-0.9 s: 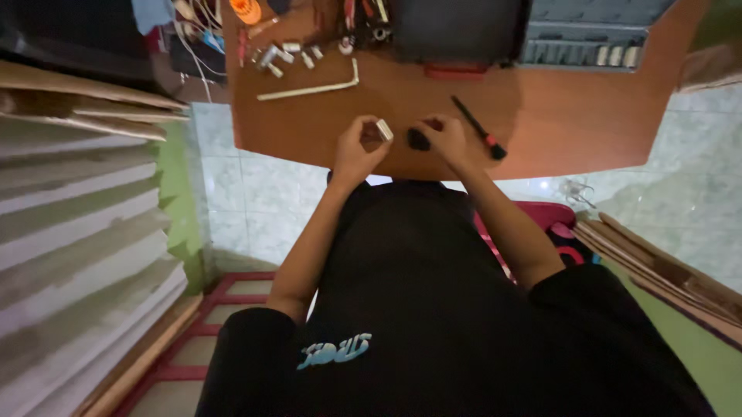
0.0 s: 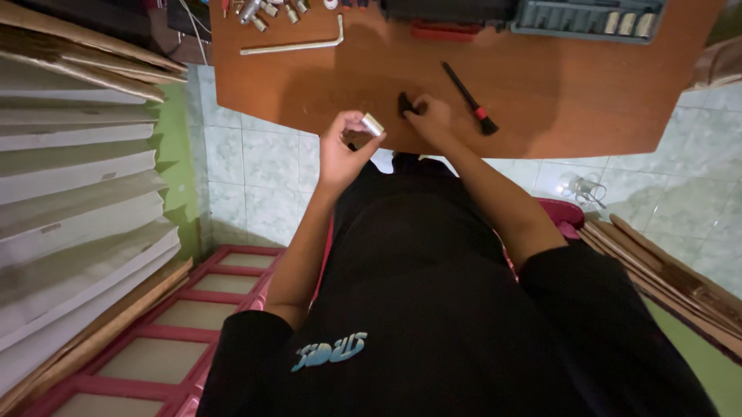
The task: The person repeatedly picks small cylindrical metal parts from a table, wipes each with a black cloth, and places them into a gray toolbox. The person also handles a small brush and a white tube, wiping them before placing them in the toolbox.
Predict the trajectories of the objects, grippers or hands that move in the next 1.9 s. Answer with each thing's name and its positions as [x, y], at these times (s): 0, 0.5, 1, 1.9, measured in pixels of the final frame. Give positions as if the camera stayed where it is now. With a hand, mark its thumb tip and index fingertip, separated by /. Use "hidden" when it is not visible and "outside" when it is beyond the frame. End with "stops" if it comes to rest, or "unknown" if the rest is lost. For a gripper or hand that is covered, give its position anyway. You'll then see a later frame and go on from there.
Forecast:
silver metal socket: [373, 125] [409, 128] [443, 122] [442, 119]
black cloth: [407, 107] [457, 124] [479, 132] [483, 122]
left hand: [382, 136]/[365, 118] [412, 142]/[403, 115] [434, 140]/[443, 107] [439, 135]/[445, 99]
right hand: [406, 113]/[416, 107] [449, 131]/[461, 119] [471, 137]/[488, 128] [485, 120]/[504, 124]

